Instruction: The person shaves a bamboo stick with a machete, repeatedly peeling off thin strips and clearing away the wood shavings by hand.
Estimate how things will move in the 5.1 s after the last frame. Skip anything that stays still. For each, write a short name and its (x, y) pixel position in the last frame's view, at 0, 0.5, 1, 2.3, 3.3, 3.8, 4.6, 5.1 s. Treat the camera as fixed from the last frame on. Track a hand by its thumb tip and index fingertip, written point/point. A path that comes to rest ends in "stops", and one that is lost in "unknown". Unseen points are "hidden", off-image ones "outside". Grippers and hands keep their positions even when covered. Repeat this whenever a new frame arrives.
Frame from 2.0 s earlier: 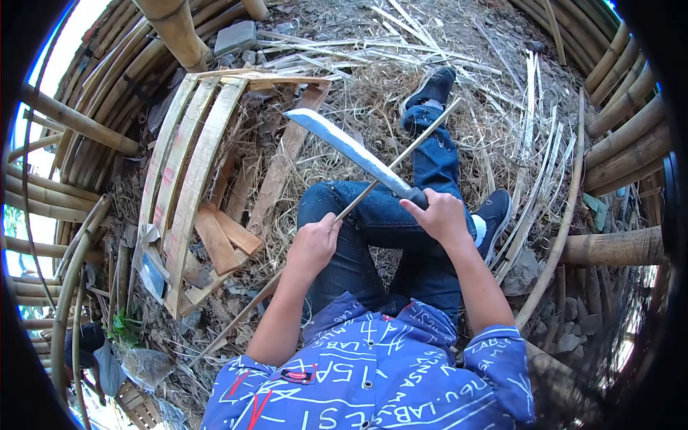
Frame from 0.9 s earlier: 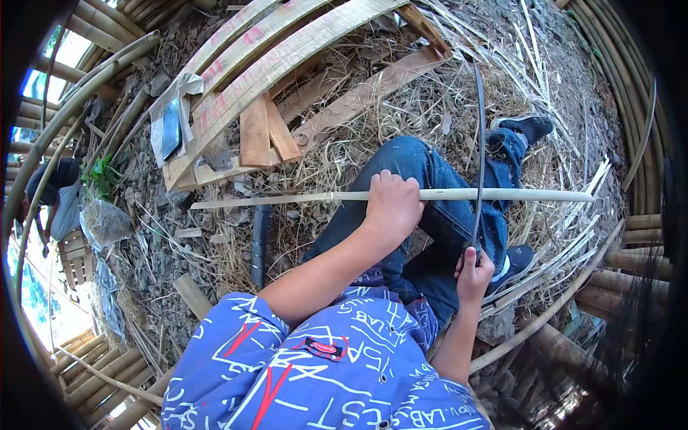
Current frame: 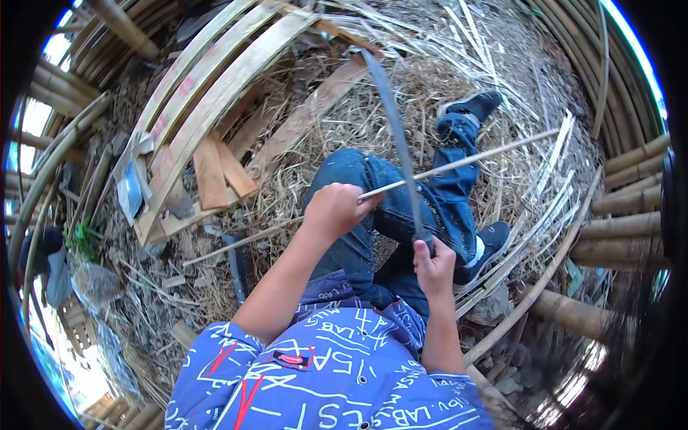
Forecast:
machete with dark handle: (403, 150) (381, 146) (370, 141) (467, 139) (455, 121) (375, 139) (434, 126) (464, 128)
long flat bamboo stick: (371, 193) (378, 189) (372, 189) (385, 190) (371, 171) (361, 181) (366, 186) (369, 189)
left hand: (379, 193)/(353, 203) (378, 193)/(359, 201) (374, 198)/(359, 199) (367, 201)/(356, 202) (362, 192)/(348, 205) (357, 191)/(340, 203) (355, 198)/(341, 204) (354, 200)/(345, 204)
right hand: (415, 237)/(416, 248) (413, 206)/(439, 215) (398, 206)/(417, 216) (488, 192)/(507, 201) (455, 207)/(449, 209) (399, 191)/(421, 199) (458, 179)/(477, 190) (486, 178)/(502, 190)

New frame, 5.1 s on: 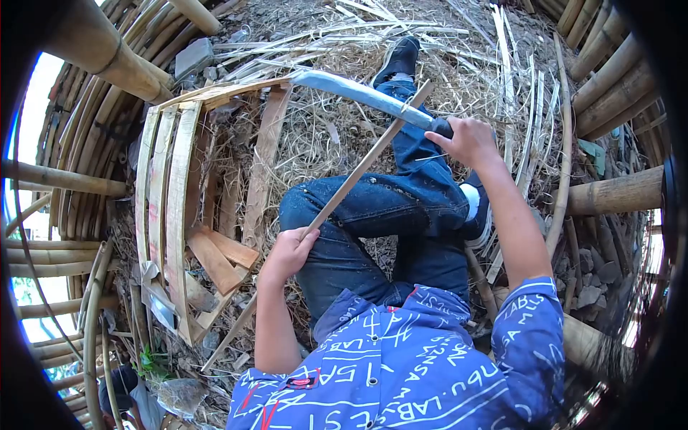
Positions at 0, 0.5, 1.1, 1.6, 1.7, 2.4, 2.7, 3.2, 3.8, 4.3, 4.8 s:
machete with dark handle: (376, 100) (398, 91) (518, 57) (445, 133) (385, 141) (319, 132) (361, 102) (282, 180) (276, 212) (285, 207) (304, 195)
long flat bamboo stick: (327, 211) (328, 213) (307, 211) (298, 225) (298, 226) (308, 238) (310, 235) (307, 227) stops
left hand: (317, 229)/(315, 235) (317, 230)/(314, 236) (297, 238)/(297, 240) (302, 226)/(300, 246) (306, 228)/(301, 249) (322, 240)/(312, 247) (323, 236)/(313, 246) (320, 222)/(316, 247) stops
right hand: (426, 132)/(454, 130) (447, 124)/(473, 122) (528, 92)/(536, 111) (455, 155)/(459, 178) (398, 183)/(409, 198) (357, 167)/(385, 166) (394, 138)/(417, 145) (335, 220)/(361, 212) (334, 229)/(360, 207) (344, 220)/(372, 200) (363, 211)/(389, 190)

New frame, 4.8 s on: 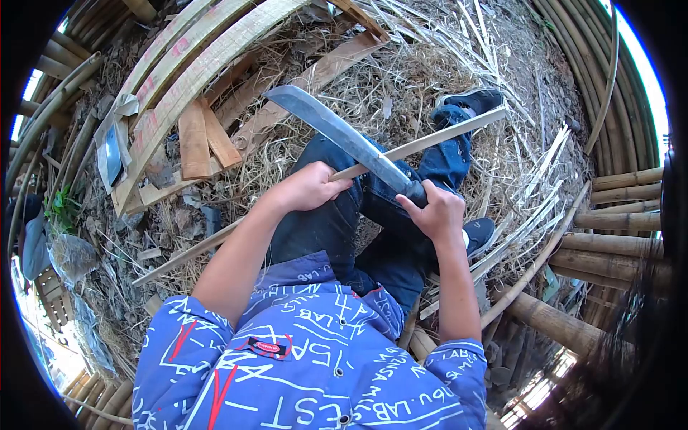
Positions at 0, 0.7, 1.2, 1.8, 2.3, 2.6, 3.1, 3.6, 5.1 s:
machete with dark handle: (353, 142) (384, 152) (409, 162) (384, 141) (377, 119) (389, 137) (410, 135) (361, 174) (495, 157)
long flat bamboo stick: (340, 176) (339, 179) (343, 179) (345, 171) (348, 167) (353, 173) (351, 176) (337, 201) (447, 187)
left hand: (351, 181)/(330, 196) (350, 183)/(326, 196) (350, 184)/(326, 196) (349, 179)/(330, 193) (345, 180)/(331, 195) (346, 183)/(331, 193) (344, 188)/(328, 199) (303, 234)/(282, 239) (402, 208)/(378, 220)
right hand: (398, 195)/(427, 195) (430, 203)/(454, 197) (456, 214)/(480, 212) (420, 210)/(438, 217) (413, 177)/(442, 183) (437, 187)/(467, 191) (441, 209)/(460, 218) (380, 288)/(387, 281) (517, 226)/(540, 223)

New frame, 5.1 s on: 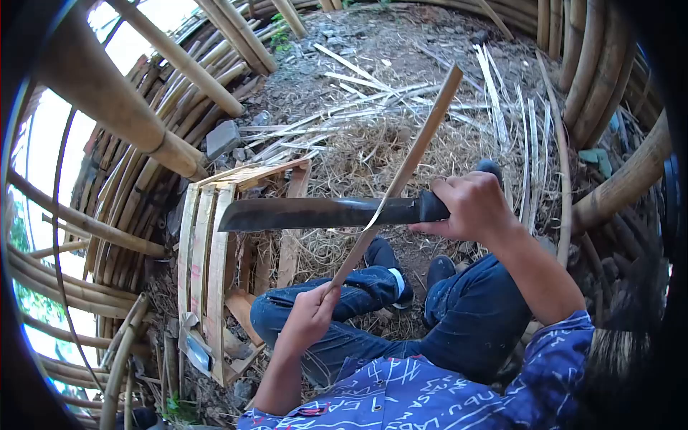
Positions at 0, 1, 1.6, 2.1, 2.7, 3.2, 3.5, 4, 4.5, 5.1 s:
machete with dark handle: (344, 213) (384, 208) (394, 202) (390, 205) (424, 158) (401, 145) (392, 194) (426, 157) (393, 193) (431, 124)
long flat bamboo stick: (360, 247) (401, 227) (402, 230) (377, 208) (378, 215) (372, 202) (369, 211) (379, 212) (365, 213) (382, 207)
left hand: (336, 285)/(334, 301) (379, 260)/(375, 274) (367, 268)/(363, 274) (363, 246)/(365, 263) (363, 259)/(360, 276) (355, 247)/(355, 268) (356, 249)/(354, 268) (355, 262)/(354, 280) (352, 251)/(352, 268) (356, 263)/(356, 274)
right hand: (415, 224)/(443, 194) (435, 217)/(462, 198) (453, 212)/(478, 188) (445, 222)/(475, 204) (480, 190)/(507, 182) (470, 193)/(483, 202) (456, 214)/(485, 201) (480, 191)/(507, 187) (460, 212)/(484, 201) (487, 179)/(498, 199)

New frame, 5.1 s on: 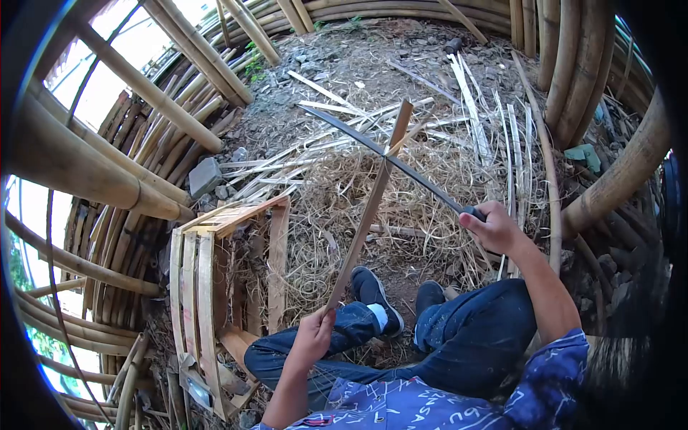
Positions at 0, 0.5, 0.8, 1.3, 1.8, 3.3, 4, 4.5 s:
machete with dark handle: (396, 162) (408, 160) (417, 164) (379, 212) (416, 172) (393, 142) (335, 240) (353, 232)
long flat bamboo stick: (355, 250) (349, 259) (363, 256) (354, 250) (364, 259) (332, 230) (319, 217) (354, 210)
left hand: (332, 308)/(334, 318) (322, 316)/(320, 327) (330, 316)/(331, 324) (330, 308)/(332, 317) (329, 319)/(330, 329) (311, 300)/(318, 318) (309, 292)/(314, 312) (347, 312)/(343, 323)
right hand: (459, 216)/(475, 232) (463, 207)/(491, 199) (470, 213)/(494, 213) (447, 242)/(474, 230) (469, 215)/(491, 221) (445, 220)/(465, 225) (437, 280)/(452, 240) (448, 255)/(467, 228)

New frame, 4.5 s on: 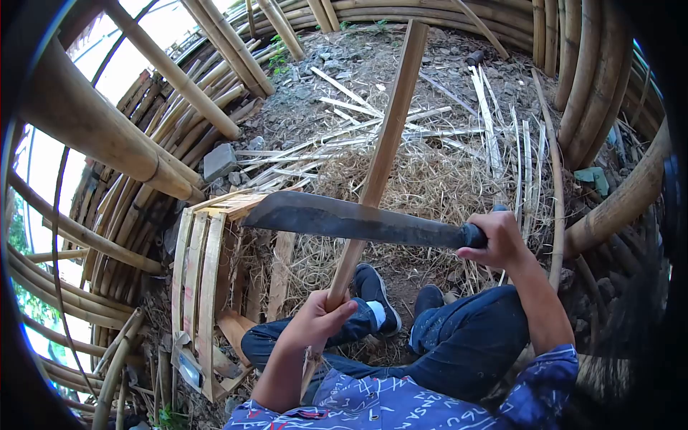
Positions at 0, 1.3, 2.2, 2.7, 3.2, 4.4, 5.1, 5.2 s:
machete with dark handle: (365, 224) (363, 256) (353, 255) (363, 254) (371, 248) (382, 232) (360, 274) (360, 275)
long flat bamboo stick: (369, 202) (401, 230) (370, 272) (376, 284) (344, 277) (341, 262) (379, 258) (379, 257)
left hand: (352, 299)/(346, 310) (376, 284)/(374, 304) (365, 292)/(364, 295) (323, 340)/(325, 340) (273, 299)/(277, 306) (346, 268)/(345, 277) (368, 295)/(367, 304) (370, 289)/(369, 303)
right hand: (453, 253)/(473, 231) (432, 265)/(466, 241) (413, 271)/(443, 250) (421, 267)/(448, 247) (428, 264)/(454, 245) (438, 254)/(467, 241) (418, 280)/(446, 259) (418, 282)/(447, 262)

